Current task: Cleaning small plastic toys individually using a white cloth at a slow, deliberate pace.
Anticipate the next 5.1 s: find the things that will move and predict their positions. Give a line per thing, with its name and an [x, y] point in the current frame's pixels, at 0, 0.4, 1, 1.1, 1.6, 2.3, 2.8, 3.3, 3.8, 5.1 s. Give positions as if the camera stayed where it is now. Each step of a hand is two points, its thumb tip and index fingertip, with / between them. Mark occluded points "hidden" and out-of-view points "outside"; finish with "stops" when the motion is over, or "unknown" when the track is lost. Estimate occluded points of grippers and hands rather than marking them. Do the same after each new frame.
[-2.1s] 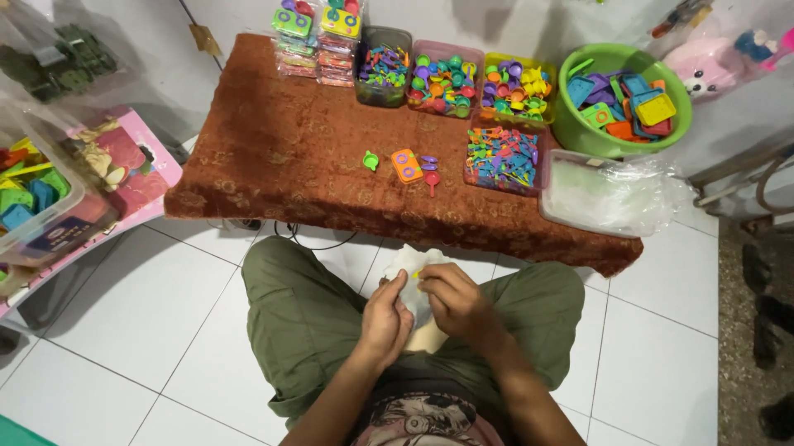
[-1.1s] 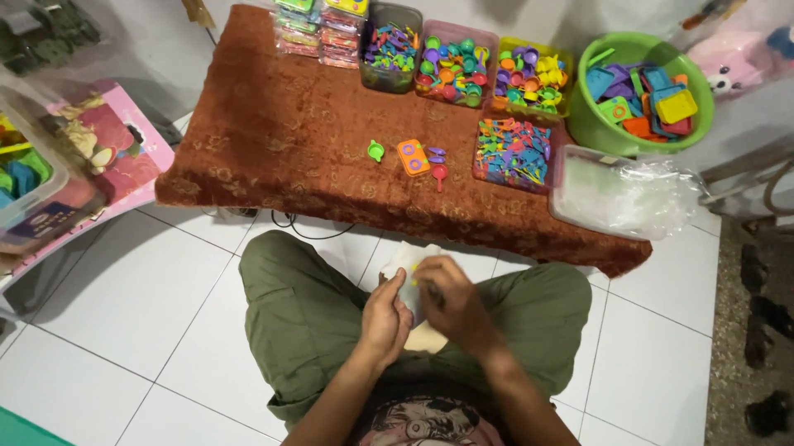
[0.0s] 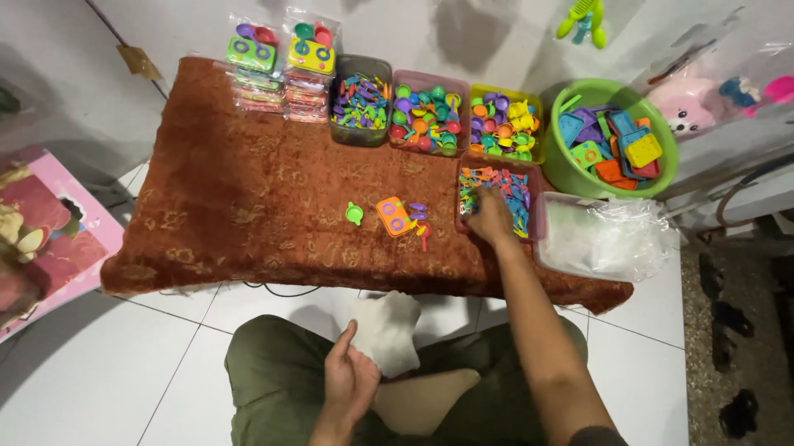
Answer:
white and purple cloth: [387, 332] [390, 330] [411, 352] [410, 351] [405, 338] [422, 356] [416, 341] [424, 371] [441, 375] [452, 382]
orange toy utensil set: hidden hidden hidden hidden [494, 173] [519, 170] [443, 281] [421, 355] [422, 357] [443, 351]
left hand: [356, 322]/[363, 324] [363, 323]/[355, 344] [386, 339]/[404, 337] [384, 340]/[400, 348] [381, 329]/[392, 318] [400, 348]/[395, 334] [399, 340]/[404, 363] [410, 358]/[417, 361] [421, 369]/[417, 360] [440, 398]/[438, 374]
right hand: [463, 217]/[472, 192] [494, 188]/[492, 186] [483, 197]/[483, 195] [489, 190]/[484, 184] [494, 176]/[490, 175] [531, 183]/[534, 182] [459, 308]/[463, 298] [451, 351]/[453, 338] [448, 355]/[443, 328] [459, 360]/[465, 351]

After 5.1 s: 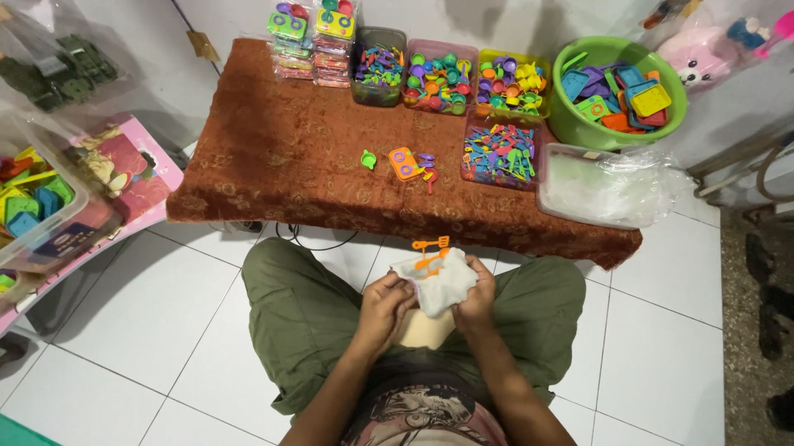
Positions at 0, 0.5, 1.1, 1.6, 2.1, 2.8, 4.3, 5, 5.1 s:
white and purple cloth: [438, 282] [430, 274] [425, 271] [422, 269] [418, 265] [418, 272] [422, 271] [422, 281] [422, 286]
orange toy utensil set: [431, 255] [426, 255] [435, 260] [448, 269] [416, 256] [414, 264] [428, 277] [424, 296] [425, 301]
left hand: [422, 285]/[422, 268] [422, 278]/[416, 267] [425, 288]/[418, 276] [417, 272]/[414, 265] [406, 271]/[406, 272] [404, 282]/[401, 286] [408, 268]/[407, 254] [414, 274]/[408, 264] [418, 281]/[409, 271]
right hand: [448, 270]/[454, 263] [437, 274]/[441, 272] [439, 265]/[437, 265] [436, 280]/[439, 264] [431, 271]/[439, 262] [438, 277]/[438, 245] [458, 245]/[453, 233] [440, 272]/[438, 264] [429, 278]/[432, 268]

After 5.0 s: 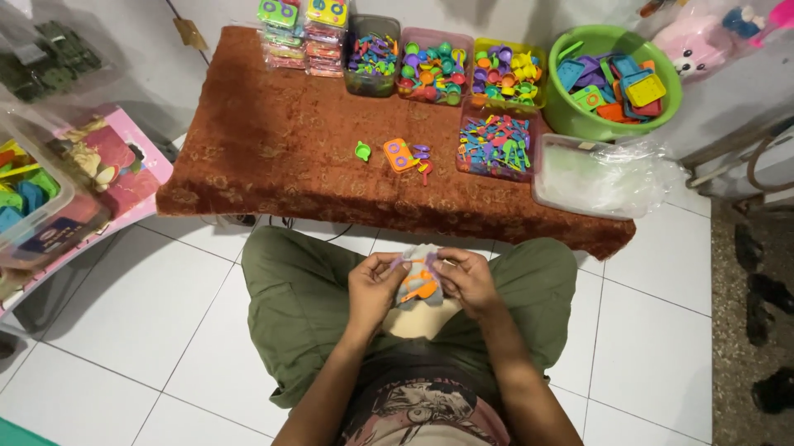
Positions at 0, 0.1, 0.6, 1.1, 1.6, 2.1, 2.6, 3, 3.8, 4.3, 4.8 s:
white and purple cloth: [418, 273] [418, 278] [419, 279] [416, 275] [413, 275] [415, 280] [414, 281] [414, 280] [412, 260] [409, 202] [416, 115]
orange toy utensil set: [421, 287] [421, 293] [422, 295] [415, 294] [414, 294] [408, 297] [413, 298] [412, 295] [410, 256] [413, 201] [418, 110]
left hand: [410, 266]/[404, 256] [414, 273]/[405, 263] [417, 273]/[414, 263] [414, 273]/[402, 264] [412, 274]/[405, 262] [409, 276]/[404, 263] [407, 274]/[407, 258] [408, 276]/[407, 261] [408, 252]/[403, 256] [410, 195]/[403, 194] [417, 100]/[413, 95]
right hand: [436, 264]/[434, 256] [425, 270]/[428, 260] [424, 270]/[435, 271] [419, 270]/[427, 268] [419, 270]/[424, 269] [413, 271]/[421, 265] [420, 269]/[424, 267] [416, 268]/[425, 267] [438, 246]/[432, 246] [421, 187]/[426, 182] [424, 100]/[424, 86]

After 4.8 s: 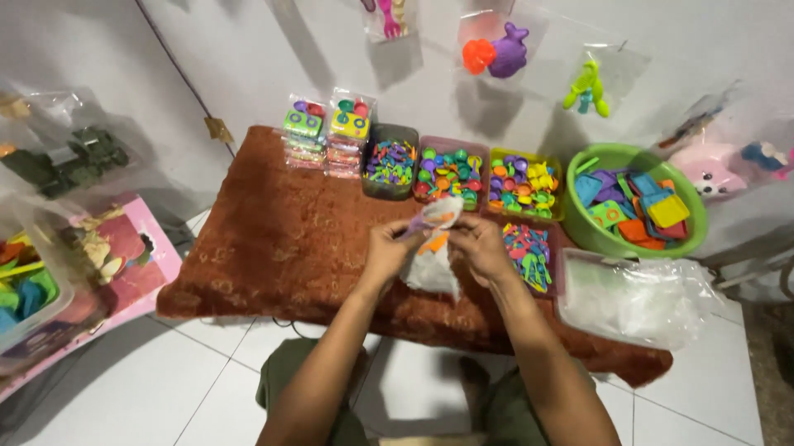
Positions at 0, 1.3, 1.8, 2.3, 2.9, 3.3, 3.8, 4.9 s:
white and purple cloth: [433, 245] [434, 241] [424, 240] [444, 233] [433, 233] [426, 249] [428, 243] [421, 257]
orange toy utensil set: [435, 240] [439, 236] [430, 224] [459, 207] [431, 218] [434, 222] [436, 245] [442, 255]
left hand: [435, 232]/[431, 226] [435, 231]/[431, 222] [421, 220]/[417, 211] [440, 246]/[440, 221] [433, 225]/[431, 224] [426, 215]/[424, 221] [431, 213]/[440, 223] [430, 233]/[433, 218]
right hand: [442, 231]/[442, 217] [456, 219]/[449, 221] [446, 237]/[448, 225] [456, 224]/[456, 226] [446, 232]/[445, 243] [435, 238]/[438, 239] [445, 230]/[448, 224] [444, 235]/[446, 228]

